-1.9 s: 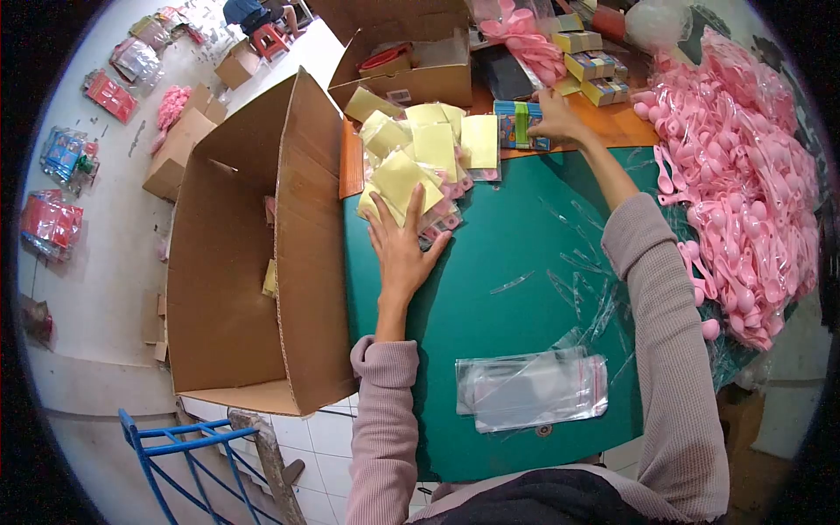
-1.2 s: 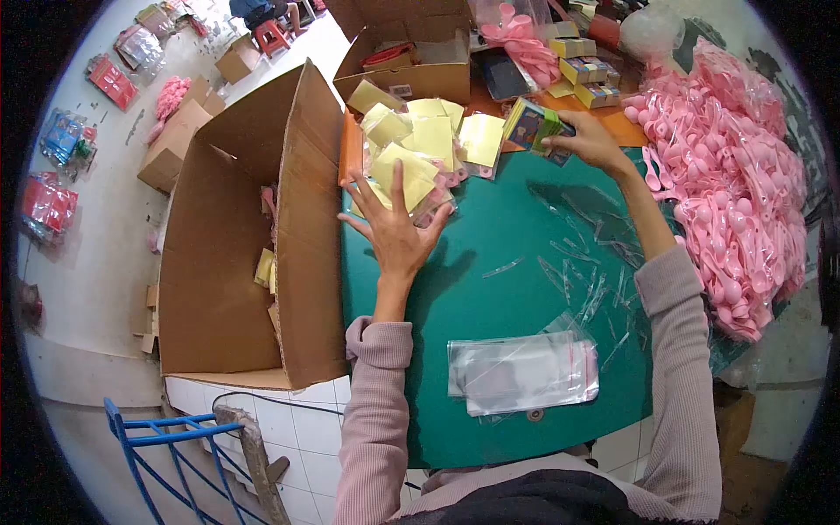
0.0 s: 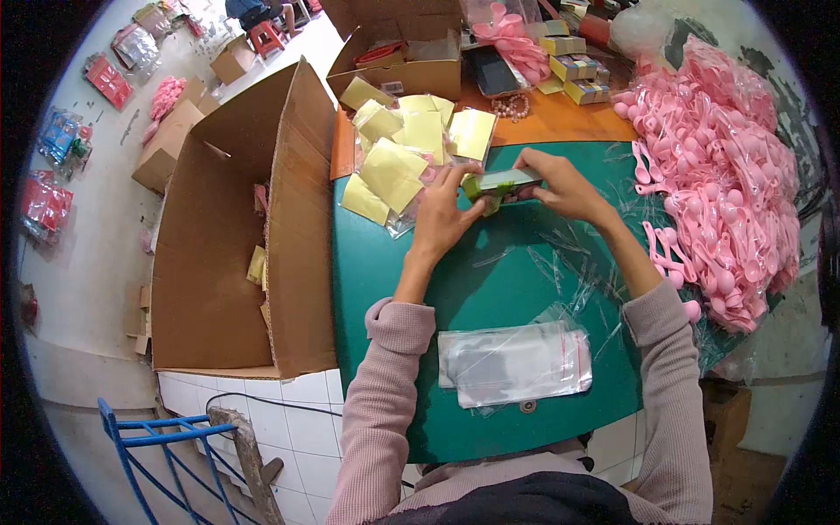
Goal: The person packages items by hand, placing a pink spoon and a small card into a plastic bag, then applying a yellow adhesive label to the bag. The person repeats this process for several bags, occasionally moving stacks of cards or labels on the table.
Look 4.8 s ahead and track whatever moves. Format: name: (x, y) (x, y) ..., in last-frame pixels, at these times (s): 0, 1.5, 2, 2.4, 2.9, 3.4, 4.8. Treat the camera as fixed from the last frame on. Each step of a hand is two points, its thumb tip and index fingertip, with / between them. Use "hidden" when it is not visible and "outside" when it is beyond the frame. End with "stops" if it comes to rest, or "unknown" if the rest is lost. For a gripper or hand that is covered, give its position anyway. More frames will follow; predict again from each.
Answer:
stack of blue picture cards: (504, 185) (653, 351) stops
green card band: (491, 194) (589, 390) (753, 346) hidden hidden hidden hidden
pink plastic spoon: hidden (681, 308) (681, 308) (681, 308) (648, 311) (607, 315) (531, 343)
clear plastic bag: hidden (540, 341) (540, 341) (540, 341) (543, 324) stops
left hand: (483, 197)/(479, 168) (576, 401)/(589, 350) (466, 391)/(471, 365) (474, 381)/(475, 359) (535, 335)/(536, 309) (539, 333)/(531, 314) (533, 301)/(558, 312)
right hand: (524, 192)/(520, 169) (588, 434)/(583, 411) (750, 345)/(752, 344) (774, 334)/(778, 335) (658, 299)/(654, 287) (630, 323)/(632, 315) (626, 334)/(622, 297)

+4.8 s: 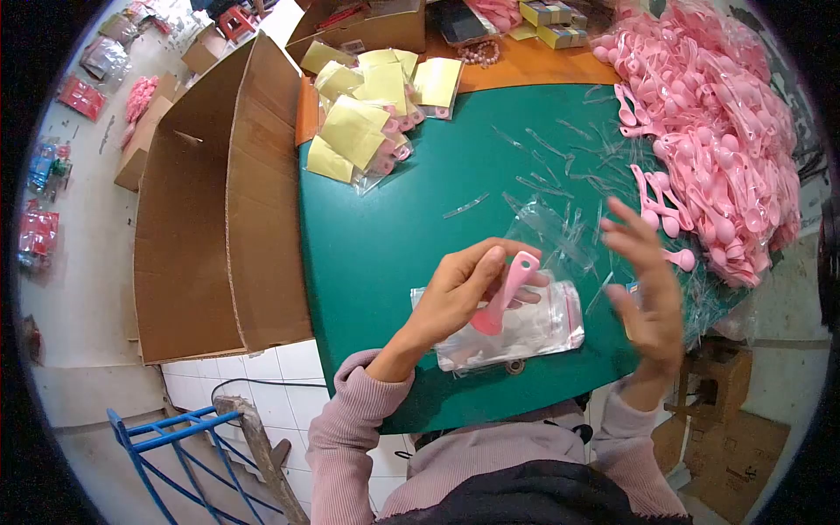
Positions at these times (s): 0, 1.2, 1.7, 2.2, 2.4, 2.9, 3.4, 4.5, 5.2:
pink plastic spoon: (505, 294) (510, 315) (511, 318) (516, 342) (520, 297) (518, 311) (504, 313) (505, 334) (508, 344)
clear plastic bag: (522, 269) (523, 301) (525, 309) (528, 331) (535, 283) (497, 287) (485, 291) (485, 315) (484, 309)
picture card with yellow back: hidden (584, 297) (569, 305) (522, 326) (535, 274) (492, 264) (483, 269) (481, 289) (483, 296)
left hand: (503, 245)/(536, 258) (520, 284)/(526, 295) (524, 291)/(524, 301) (515, 322)/(519, 250) (490, 297)/(485, 230) (487, 337)/(476, 289) (464, 362)/(456, 316) (465, 368)/(484, 347) (469, 360)/(464, 352)
right hand: (617, 282)/(608, 237) (616, 282)/(619, 273) (596, 287)/(603, 280) (551, 316)/(561, 300) (566, 292)/(570, 274) (531, 326)/(537, 297) (486, 375)/(486, 358) (516, 355)/(511, 329) (512, 342)/(517, 336)

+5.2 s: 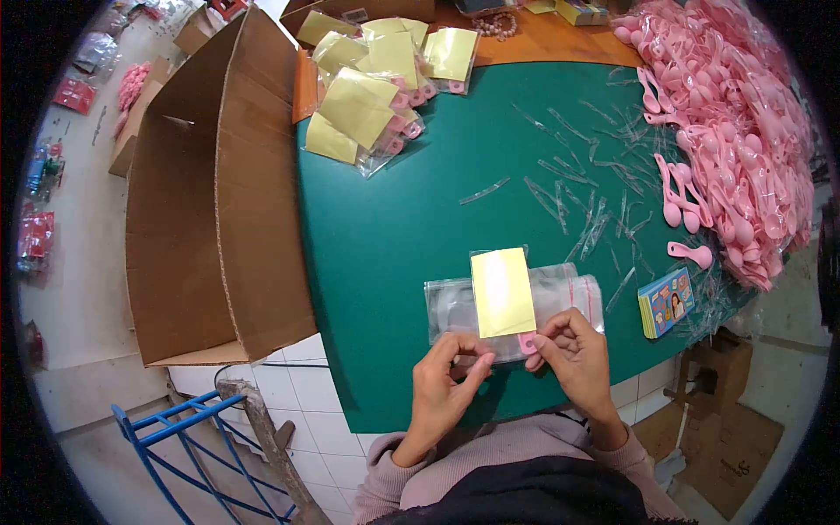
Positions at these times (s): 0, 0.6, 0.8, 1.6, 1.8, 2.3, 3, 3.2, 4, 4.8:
pink plastic spoon: (528, 341) (492, 264) (445, 149) stops
pink plastic spoon: (690, 253) (680, 250) (676, 249) (609, 296) (605, 290) (595, 279) (519, 317) (519, 316) (549, 359) (562, 298)
clear plastic bag: (504, 304) (459, 218) (415, 124) stops
clear plastic bag: hidden hidden (534, 315) (539, 309) (537, 268) (533, 285) (555, 284) (558, 285) (562, 347) (574, 292)
picture card with yellow back: (503, 291) (453, 203) (411, 115) stops
picture card with yellow back: hidden hidden hidden hidden hidden hidden (668, 306) (673, 297) (577, 337) (563, 279)
left hand: (486, 359)/(482, 351) (452, 283)/(440, 229) (479, 258)/(472, 213) (526, 283)/(521, 272) (517, 270)/(505, 253) (535, 282)/(528, 236) (537, 271)/(556, 281) (542, 273)/(555, 278) (576, 345)/(587, 305) (517, 312)/(504, 250)
right hand: (534, 342)/(539, 335) (669, 270)/(666, 257) (679, 250)/(674, 239) (658, 281)/(662, 269) (645, 281)/(646, 272) (657, 268)/(661, 257) (666, 291)/(677, 266) (681, 301)/(695, 288) (582, 352)/(590, 329) (593, 308)/(600, 295)

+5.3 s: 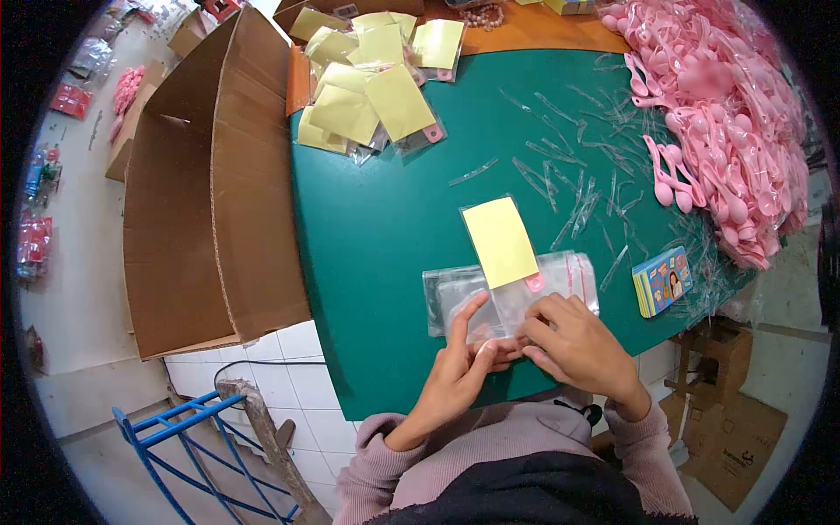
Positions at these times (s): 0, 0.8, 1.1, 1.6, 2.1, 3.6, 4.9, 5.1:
pink plastic spoon: (534, 281) (512, 303) (515, 304) (521, 300) (519, 306) (535, 303) (431, 117) (425, 137)
clear plastic bag: (507, 262) (497, 277) (498, 275) (498, 274) (501, 281) (512, 282) (399, 91) (392, 114)
picture card with yellow back: (500, 241) (495, 249) (498, 252) (496, 253) (500, 256) (506, 258) (392, 81) (388, 104)
left hand: (492, 341)/(482, 298) (482, 327)/(475, 294) (491, 334)/(486, 298) (490, 336)/(470, 284) (490, 335)/(480, 297) (482, 345)/(492, 320) (436, 204)/(419, 155) (515, 273)/(519, 233)
right hand: (530, 354)/(526, 337) (561, 402)/(562, 384) (519, 359)/(523, 339) (505, 360)/(510, 347) (530, 358)/(532, 339) (538, 330)/(543, 307) (655, 162)/(658, 151) (652, 151)/(660, 141)

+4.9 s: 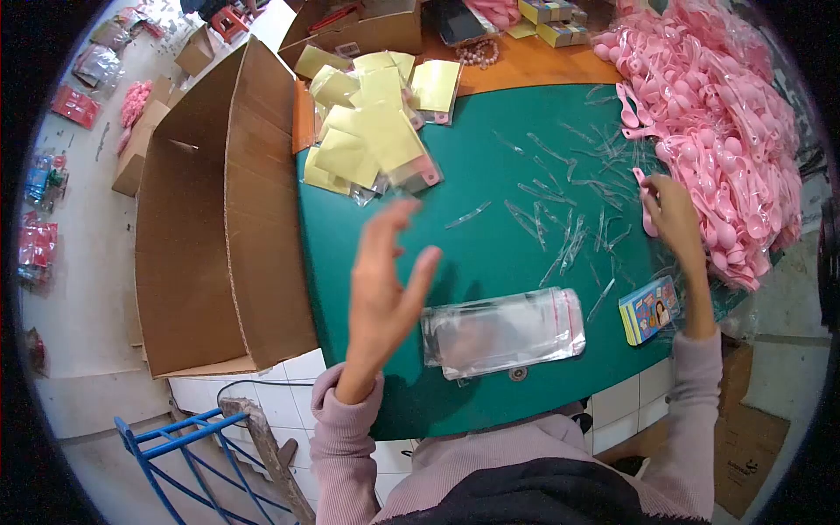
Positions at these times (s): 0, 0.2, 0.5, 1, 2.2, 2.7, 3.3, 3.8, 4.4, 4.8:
pink plastic spoon: (427, 172) (421, 192) stops
pink plastic spoon: (646, 205) (648, 200) (653, 179) (591, 233) (566, 251) (608, 282) (598, 288) (571, 286) (550, 308) (502, 342)
clear plastic bag: (398, 147) (392, 169) stops
clear plastic bag: hidden hidden hidden (525, 335) (525, 335) (521, 326) (504, 323) (497, 333) (502, 333) (515, 337)
picture card with yellow back: (391, 138) (387, 162) stops
left hand: (431, 253)/(416, 208) (504, 310)/(507, 275) (508, 314)/(512, 290) (562, 244)/(562, 229) (528, 269)/(532, 251) (519, 319)/(519, 298) (515, 313)/(515, 307) (502, 315)/(502, 314) (513, 319)/(518, 303) (519, 317)/(526, 324)
right hand: (642, 196)/(646, 184) (642, 182)/(650, 171) (667, 156)/(660, 156) (668, 189)/(662, 171) (647, 206)/(647, 170) (647, 267)/(648, 250) (633, 276)/(635, 263) (617, 276)/(621, 259) (589, 293)/(593, 275) (553, 331)/(548, 314)

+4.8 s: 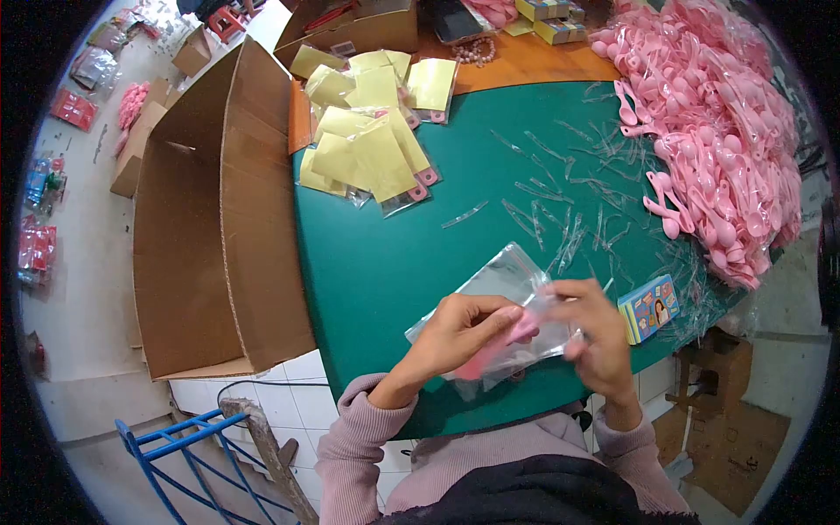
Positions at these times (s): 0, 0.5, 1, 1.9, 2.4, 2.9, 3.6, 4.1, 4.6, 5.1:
pink plastic spoon: (499, 344) (486, 340) (516, 339) (535, 351) (501, 337) (500, 337) (499, 337) (497, 353) (504, 348) (514, 359)
clear plastic bag: (512, 339) (508, 321) (518, 339) (545, 343) (481, 311) (481, 319) (480, 315) (478, 325) (485, 334) (486, 329)
picture card with yellow back: (652, 307) (654, 305) (576, 330) (533, 335) (479, 293) (477, 296) (474, 299) (473, 310) (475, 308) (480, 322)
left hand: (516, 318)/(523, 324) (515, 296)/(528, 301) (523, 313)/(528, 315) (500, 363)/(503, 308) (470, 363)/(448, 319) (477, 376)/(447, 322) (446, 386)/(436, 342) (463, 371)/(452, 331) (460, 367)/(477, 358) (480, 378)/(477, 371)
right hand: (550, 332)/(545, 315) (679, 297)/(692, 288) (605, 318)/(609, 310) (570, 339)/(568, 317) (506, 371)/(499, 349) (496, 345)/(486, 324) (471, 394)/(472, 380) (490, 414)/(489, 401) (552, 348)/(544, 322) (520, 374)/(523, 364)

